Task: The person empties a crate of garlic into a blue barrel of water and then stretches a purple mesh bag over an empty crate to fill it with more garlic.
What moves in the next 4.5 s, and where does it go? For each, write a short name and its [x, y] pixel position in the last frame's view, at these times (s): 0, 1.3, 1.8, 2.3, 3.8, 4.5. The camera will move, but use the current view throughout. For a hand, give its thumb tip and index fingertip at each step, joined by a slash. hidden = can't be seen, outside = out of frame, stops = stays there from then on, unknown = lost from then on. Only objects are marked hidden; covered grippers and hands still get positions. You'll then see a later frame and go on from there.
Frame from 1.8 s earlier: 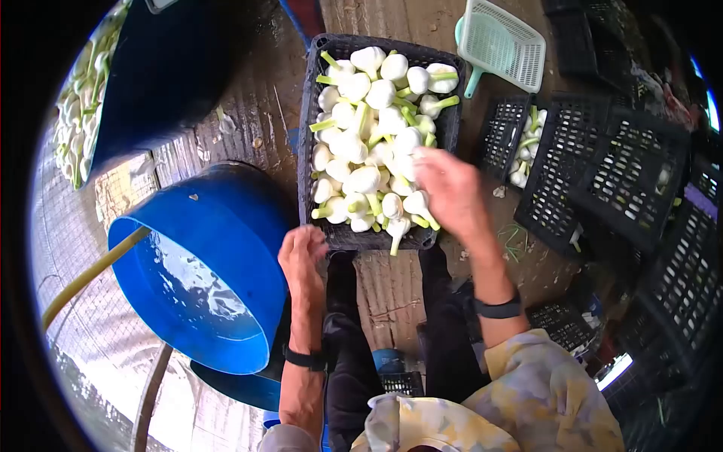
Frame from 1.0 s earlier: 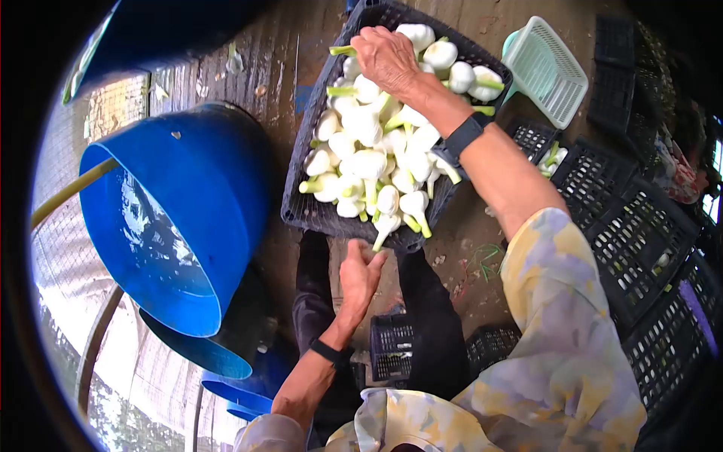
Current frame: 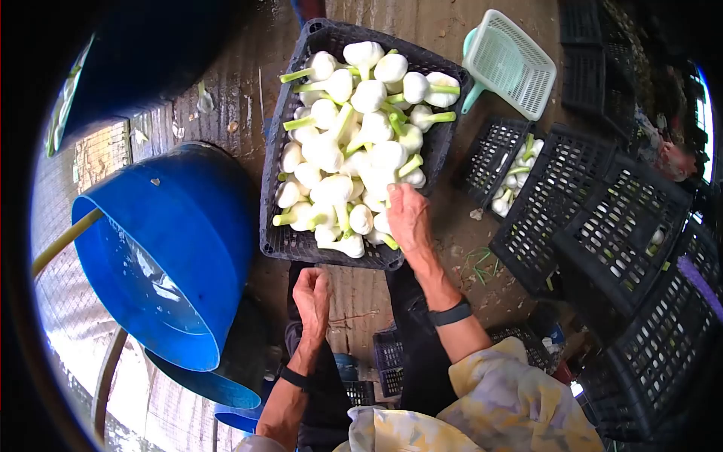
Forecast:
black plastic crate of garlic: [359, 147] [480, 412] [532, 447] [561, 442] [540, 411] [536, 412]
purple mesh bag: [359, 147] [486, 422] [535, 451] [562, 444] [532, 409] [528, 409]
left hand: [324, 277]/[324, 278] [261, 419]/[265, 400] outside [589, 439]/[588, 438] [563, 406]/[562, 402] [556, 409]/[556, 404]
right hand: [388, 190]/[395, 198] [666, 395]/[645, 360] [550, 428]/[532, 425] [529, 448]/[524, 447] [535, 427]/[532, 426] [535, 427]/[533, 426]

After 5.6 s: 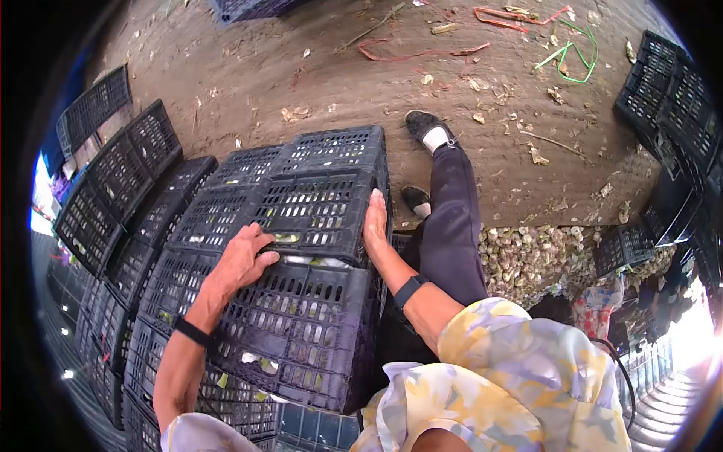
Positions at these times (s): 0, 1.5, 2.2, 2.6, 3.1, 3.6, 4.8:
black plastic crate of garlic: [294, 328] [330, 318] [327, 305] [346, 307] stops
purple mesh bag: [294, 333] [295, 370] [296, 388] [316, 430] [350, 398] [370, 419] outside
left hand: [274, 258]/[271, 240] [315, 404]/[319, 394] [317, 400]/[326, 391] [341, 403]/[350, 390] [399, 383]/[400, 378] [407, 404]/[413, 407] [400, 429]/[402, 431]
right hand: [370, 192]/[375, 192] [264, 427]/[264, 422] [265, 417]/[267, 411] outside/[303, 439] [378, 400]/[381, 395] [402, 410]/[405, 411] outside

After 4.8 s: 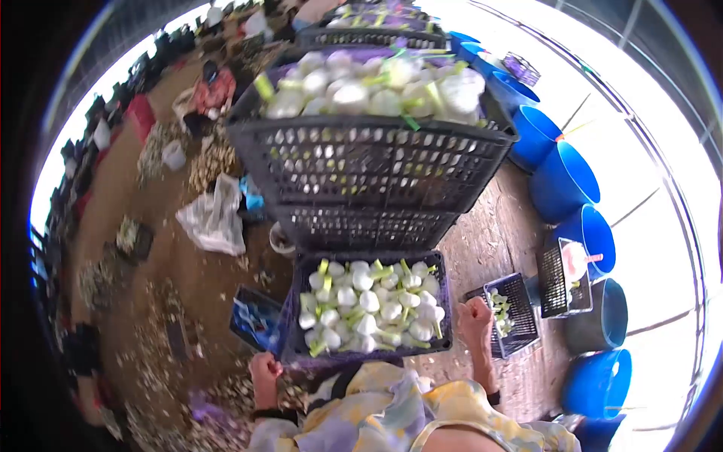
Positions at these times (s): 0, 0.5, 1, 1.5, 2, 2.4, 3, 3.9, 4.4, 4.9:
purple mesh bag: [368, 316] [399, 281] [401, 274] [422, 264] [413, 274] [409, 275] [404, 281] [409, 262] [418, 268] [429, 271]
left hand: [275, 358]/[272, 361] [305, 261]/[304, 258] [300, 236]/[303, 240] [322, 224]/[320, 223] [351, 233]/[338, 228] [332, 228]/[337, 226] [329, 234]/[330, 234] [336, 229]/[335, 229] [338, 228]/[337, 228] [346, 225]/[343, 226]
right hand: [463, 308]/[466, 315] [460, 228]/[452, 236] [455, 236]/[456, 239] [470, 225]/[469, 227] [459, 240]/[459, 241] [458, 239]/[459, 243] [463, 237]/[463, 240] [468, 227]/[465, 229] [463, 230]/[459, 231] [474, 230]/[470, 227]

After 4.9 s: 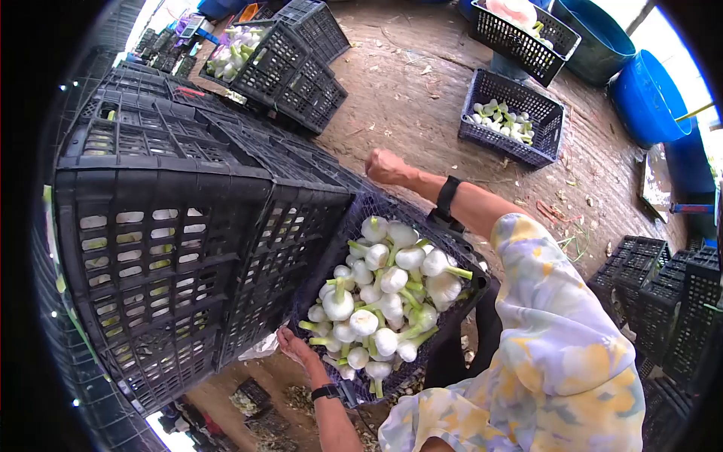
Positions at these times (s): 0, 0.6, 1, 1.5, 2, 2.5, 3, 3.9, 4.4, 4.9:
purple mesh bag: [378, 288] [371, 302] [380, 330] [381, 351] [381, 367] [383, 378] [384, 345] [405, 268] [398, 297] [398, 297]
left hand: [285, 331]/[287, 328] [283, 370]/[282, 361] [362, 422]/[366, 413] outside/[337, 448] [439, 393]/[397, 384] outside [388, 411]/[375, 407] [382, 352]/[381, 353] [479, 385]/[456, 364] unknown
right hand: [373, 170]/[368, 171] [478, 273]/[476, 251] [469, 301]/[471, 298] [468, 313]/[474, 309] [423, 307]/[430, 265] [477, 324]/[470, 320] [461, 326]/[456, 321] [534, 256]/[527, 240] [566, 310]/[559, 299] unknown

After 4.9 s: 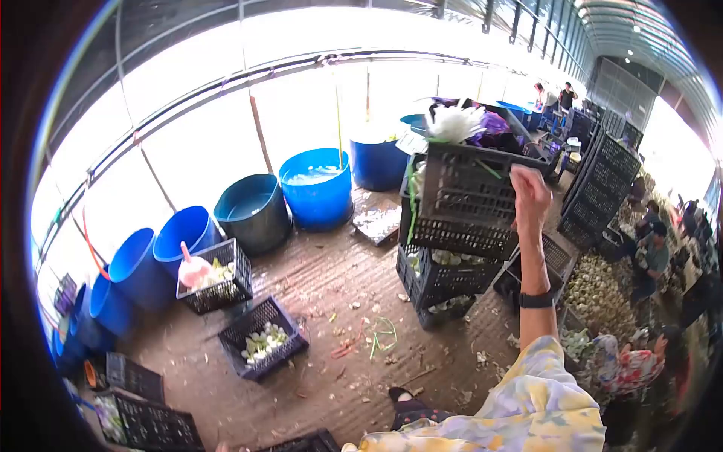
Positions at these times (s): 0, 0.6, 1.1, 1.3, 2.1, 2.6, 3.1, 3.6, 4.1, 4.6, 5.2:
white plastic tie strip: hidden [467, 139] [356, 335] [308, 399] outside outside outside stops
left hand: [242, 449]/[226, 446] [492, 179]/[491, 140] [408, 297]/[404, 288] [307, 374]/[330, 359] unknown
right hand: [513, 175]/[514, 168] [499, 128]/[499, 124] [438, 316]/[423, 305] [376, 386]/[371, 388] outside outside outside outside outside outside outside

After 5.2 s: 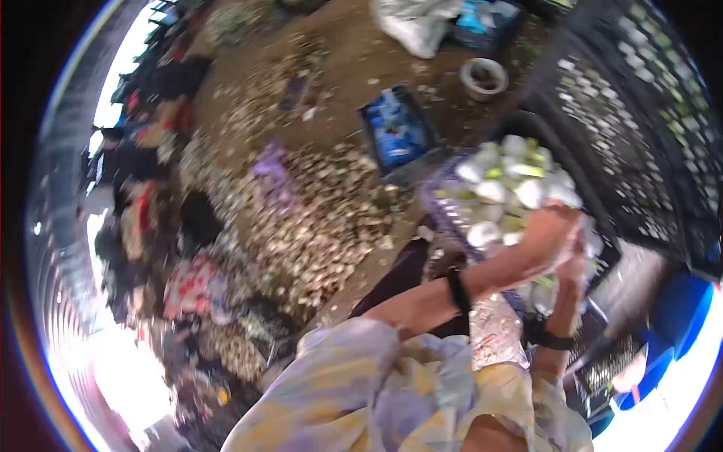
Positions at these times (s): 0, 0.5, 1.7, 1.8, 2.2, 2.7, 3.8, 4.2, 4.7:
purple mesh bag: [525, 209] [554, 197] [566, 214] [563, 211] [584, 218] [562, 175] [590, 236] [571, 237] [556, 266]
white plastic tie strip: [400, 320] [400, 320] [400, 320] [400, 320] [400, 320] [485, 415] [587, 199] [587, 211] [547, 223]
left hand: [573, 227]/[571, 224] [535, 183]/[539, 175] [568, 262]/[555, 184] [573, 237]/[554, 179] [588, 230]/[595, 209] [587, 193]/[582, 191] [587, 243]/[581, 237] [573, 242]/[578, 230] [557, 259]/[560, 256]
right hand: [553, 233]/[552, 217] [589, 189]/[578, 195] [574, 201]/[565, 206] [569, 202]/[566, 202] [586, 241]/[581, 231] [647, 352]/[635, 347] [538, 197]/[533, 181] [569, 273]/[559, 270] [540, 195]/[540, 205]

